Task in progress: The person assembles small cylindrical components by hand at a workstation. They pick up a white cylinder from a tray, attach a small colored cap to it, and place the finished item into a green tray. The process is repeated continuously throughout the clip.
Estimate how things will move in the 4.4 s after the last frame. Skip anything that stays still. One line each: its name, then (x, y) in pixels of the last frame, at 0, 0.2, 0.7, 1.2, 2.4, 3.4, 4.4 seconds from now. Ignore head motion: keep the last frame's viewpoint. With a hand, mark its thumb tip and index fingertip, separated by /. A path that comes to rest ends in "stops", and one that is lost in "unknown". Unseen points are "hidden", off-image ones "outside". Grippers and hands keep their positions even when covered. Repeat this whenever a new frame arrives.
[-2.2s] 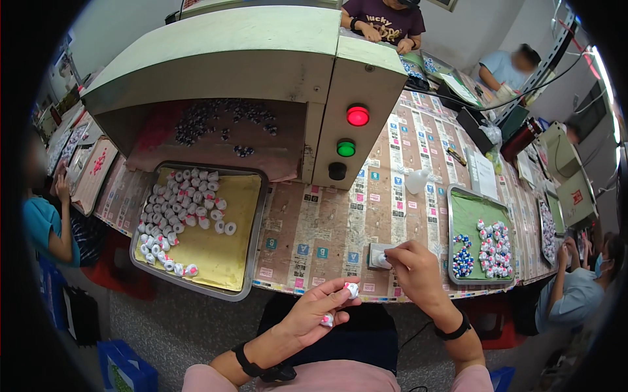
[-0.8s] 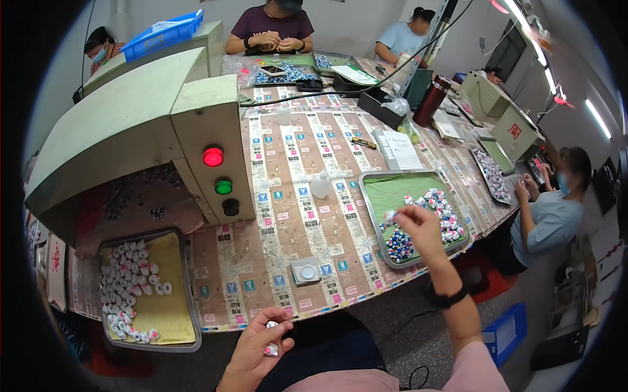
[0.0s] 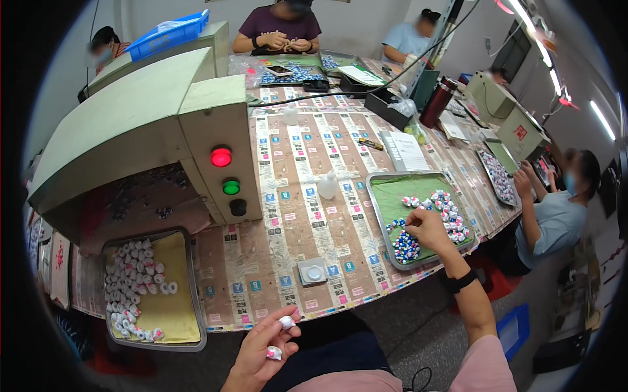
white cylinder with pink mark: (286, 321) (283, 320) (287, 317) (290, 318) (307, 320) hidden hidden
small blue cap: hidden hidden (338, 275) (316, 272) (315, 321) hidden hidden
white cylinder with pink mark: (274, 353) (272, 352) (275, 350) (278, 352) (295, 350) (282, 329) (284, 317)
small blue cap: hidden hidden hidden hidden hidden (398, 221) (316, 272)
left hand: (278, 322)/(288, 307) (272, 323)/(281, 309) (281, 322)/(288, 306) (282, 322)/(291, 307) (307, 324)/(309, 311) (279, 328)/(279, 315) (278, 321)/(283, 305)
right hand: (407, 230)/(410, 224) (408, 231)/(408, 225) (339, 282)/(335, 271) (323, 275)/(320, 269) (320, 327)/(318, 318) (402, 225)/(402, 218) (323, 274)/(320, 269)

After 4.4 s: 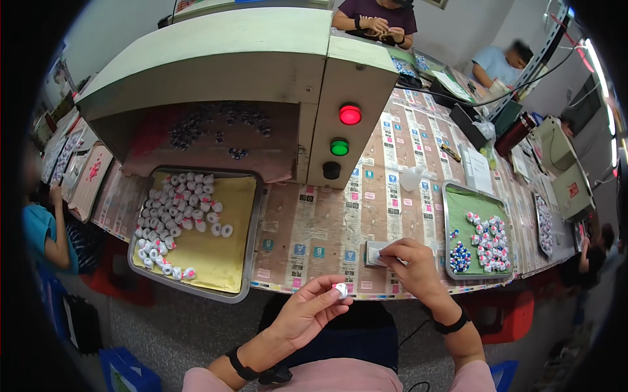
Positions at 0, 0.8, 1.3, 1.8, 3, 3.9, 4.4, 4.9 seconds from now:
white cylinder with pink mark: (339, 290) (357, 293) (363, 297) (471, 230) hidden hidden hidden hidden
small blue cap: (380, 255) (365, 293) (371, 299) hidden hidden hidden hidden hidden
white cylinder with pink mark: hidden hidden hidden hidden hidden (205, 225) (336, 287) (345, 288)
small blue cap: hidden hidden hidden hidden hidden (412, 261) (381, 251) (379, 256)
white cylinder with pink mark: hidden hidden hidden hidden hidden (200, 244) (325, 299) (329, 298)
white cylinder with pink mark: hidden hidden hidden hidden hidden (196, 264) (318, 313) (323, 310)
left hand: (333, 292)/(341, 278) (352, 297)/(356, 283) (356, 305)/(358, 286) (196, 277)/(184, 250) (190, 238)/(187, 225) (198, 227)/(208, 227) (329, 285)/(346, 278) (337, 288)/(347, 274)
right hand: (386, 259)/(385, 253) (371, 298)/(370, 289) (382, 299)/(381, 291) (477, 233)/(476, 229) (462, 255)/(463, 248) (417, 266)/(412, 259) (388, 257)/(385, 249) (385, 258)/(382, 253)

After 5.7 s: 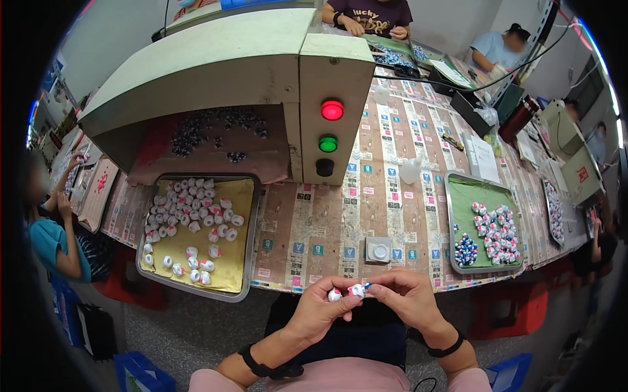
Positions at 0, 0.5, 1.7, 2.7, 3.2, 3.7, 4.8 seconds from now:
small translucent glue bottle: (410, 171) (410, 171) (407, 175) (413, 258) (412, 264) (409, 264) (400, 189)
white cylinder with pink mark: (335, 295) (338, 299) (318, 304) (316, 305) (318, 303) (319, 305) (298, 306)
white cylinder with pink mark: hidden hidden (308, 325) (301, 325) (301, 324) (302, 325) (287, 326)
left hand: (356, 299)/(356, 284) (361, 306)/(361, 290) (318, 300)/(331, 294) (313, 304)/(320, 295) (314, 303)/(320, 292) (314, 305)/(322, 296) (295, 303)/(306, 293)
right hand: (373, 290)/(370, 281) (376, 297)/(371, 292) (403, 169)/(403, 164) (405, 268)/(412, 245) (400, 273)/(414, 254) (401, 271)/(411, 255) (428, 203)/(431, 191)

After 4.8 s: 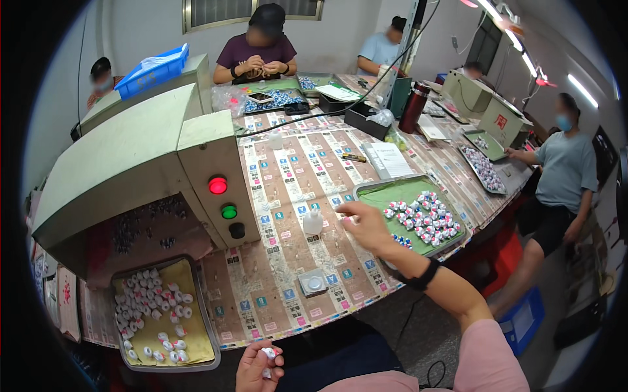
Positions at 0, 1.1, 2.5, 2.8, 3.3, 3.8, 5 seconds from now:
white cylinder with pink mark: (268, 353) (301, 332) (308, 325) (312, 330) (383, 226) hidden hidden
small blue cap: hidden (335, 282) (316, 322) (318, 327) (388, 225) hidden hidden
white cylinder with pink mark: (267, 373) (294, 356) hidden hidden (271, 350) (278, 343) (288, 333)
left hand: (264, 351)/(270, 340) (292, 333)/(302, 319) (309, 331)/(308, 318) (312, 335)/(311, 323) (265, 328)/(275, 323) (282, 345)/(277, 333) (287, 336)/(291, 320)
right hand: (344, 222)/(343, 210) (340, 287)/(333, 280) (323, 324)/(316, 316) (324, 331)/(317, 323) (387, 227)/(389, 223) (396, 239)/(397, 234) (331, 280)/(327, 273)

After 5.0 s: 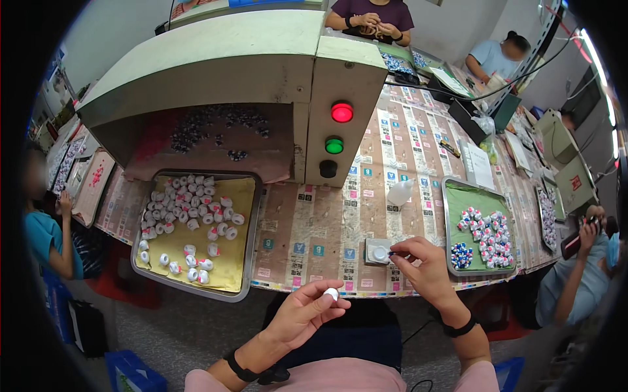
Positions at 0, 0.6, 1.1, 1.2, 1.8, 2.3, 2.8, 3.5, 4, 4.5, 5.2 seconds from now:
white cylinder with pink mark: (331, 294) (341, 296) (353, 296) (352, 297) (375, 287) (471, 226) hidden hidden hidden hidden hidden
small blue cap: (391, 254) (380, 255) (363, 295) (361, 297) (382, 288) hidden hidden hidden hidden hidden hidden
handful of white cylinders: hidden hidden hidden hidden hidden hidden hidden hidden (222, 260) (207, 230) (204, 253)
left hand: (329, 297)/(339, 281) (337, 299)/(346, 283) (349, 303)/(351, 287) (350, 304)/(351, 288) (354, 310)/(354, 282) (206, 274)/(200, 258) (198, 279)/(193, 265) (180, 263)/(166, 244) (231, 267)/(225, 243) (217, 235)/(215, 221) (190, 225)/(196, 214)
right hand: (395, 258)/(395, 250) (388, 259)/(386, 253) (370, 299)/(368, 289) (368, 302)/(366, 292) (390, 294)/(388, 285) (467, 234)/(468, 231) (461, 221)/(470, 212) (471, 226)/(470, 212) (443, 285)/(442, 272) (447, 282)/(447, 271) (458, 247)/(458, 238)

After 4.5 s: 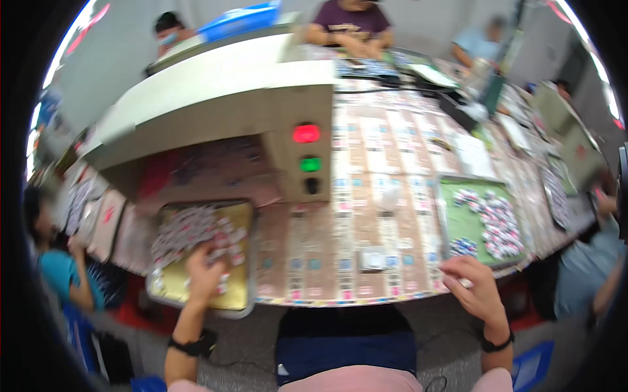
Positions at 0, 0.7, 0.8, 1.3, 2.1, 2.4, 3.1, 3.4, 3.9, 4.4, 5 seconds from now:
white cylinder with pink mark: hidden (202, 250) (214, 250) (348, 286) (340, 298) (340, 299) (355, 303) (357, 310) (371, 292) (476, 222) hidden
small blue cap: hidden hidden hidden (413, 277) (383, 260) (378, 260) (365, 302) (365, 309) (379, 291) hidden hidden
handful of white cylinders: (212, 257) (210, 277) (220, 281) (331, 321) (322, 327) (321, 320) (333, 310) (334, 316) (333, 307) (314, 325) (312, 314)
left hand: (222, 260)/(219, 248) (194, 253)/(198, 243) (205, 254)/(211, 243) (340, 287)/(356, 279) (331, 297)/(346, 291) (334, 303)/(343, 292) (360, 312)/(359, 295) (363, 318)/(362, 303) (349, 309)/(353, 298) (322, 312)/(328, 305) (307, 302)/(319, 286)
right hand: (447, 281)/(446, 269) (460, 242)/(459, 233) (461, 241)/(461, 231) (416, 283)/(414, 274) (387, 265)/(384, 257) (383, 263)/(380, 258) (370, 307)/(367, 296) (372, 314)/(367, 303) (391, 293)/(388, 285) (478, 221)/(479, 214) (456, 251)/(455, 244)

